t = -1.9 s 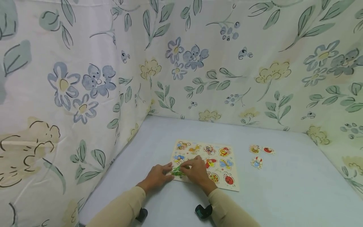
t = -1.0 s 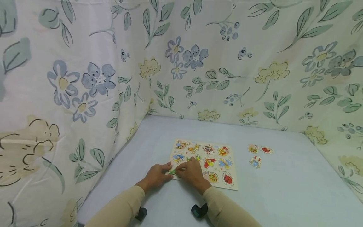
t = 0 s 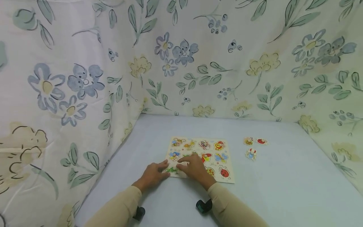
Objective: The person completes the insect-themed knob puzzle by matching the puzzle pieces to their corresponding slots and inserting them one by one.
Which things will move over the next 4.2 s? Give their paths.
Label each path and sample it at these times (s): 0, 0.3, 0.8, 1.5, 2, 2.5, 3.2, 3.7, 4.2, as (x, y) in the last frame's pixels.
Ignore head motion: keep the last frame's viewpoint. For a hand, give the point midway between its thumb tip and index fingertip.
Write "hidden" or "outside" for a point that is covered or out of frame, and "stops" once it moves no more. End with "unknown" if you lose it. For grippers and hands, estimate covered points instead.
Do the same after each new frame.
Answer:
right hand: (177, 165) (186, 159) (215, 147) (246, 145) (253, 147) (256, 151) (255, 152) (256, 154) (257, 149)

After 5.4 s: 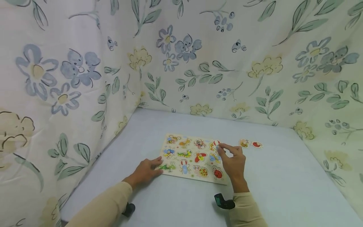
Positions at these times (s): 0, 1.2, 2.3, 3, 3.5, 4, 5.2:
blue stag beetle puzzle piece: (217, 148) (184, 163) (183, 166) stops
right hand: (219, 147) (184, 161) (183, 165) (188, 161) (211, 154) (240, 148) (246, 143)

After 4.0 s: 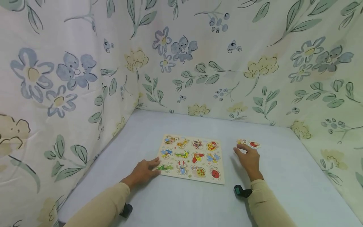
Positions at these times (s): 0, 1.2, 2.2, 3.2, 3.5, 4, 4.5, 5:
yellow snail puzzle piece: (242, 143) (240, 143) (240, 142) (228, 153) (216, 158) (204, 162) (198, 169) (196, 171)
right hand: (237, 148) (243, 143) (244, 142) (232, 153) (220, 157) (206, 162) (201, 167) (199, 171)

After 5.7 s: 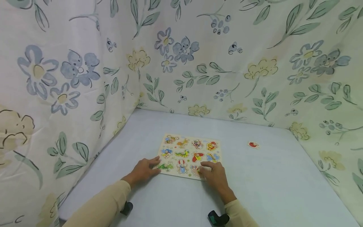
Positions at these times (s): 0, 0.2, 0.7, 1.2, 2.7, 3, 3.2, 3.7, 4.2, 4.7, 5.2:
red ladybug puzzle piece: (254, 145) (254, 145) (254, 145) (254, 145) (253, 146) (253, 147) (253, 146) (254, 145) (248, 149) (234, 154) (215, 163)
right hand: (201, 168) (207, 163) (233, 151) (255, 144) (254, 145) (254, 146) (254, 145) (255, 143) (249, 147) (234, 151) (215, 160)

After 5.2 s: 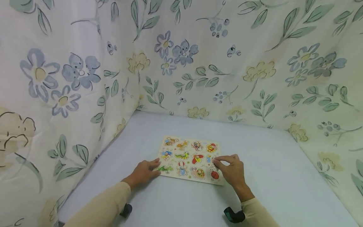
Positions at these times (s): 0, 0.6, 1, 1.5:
red ladybug puzzle piece: (215, 165) (213, 173) stops
right hand: (215, 161) (212, 171) stops

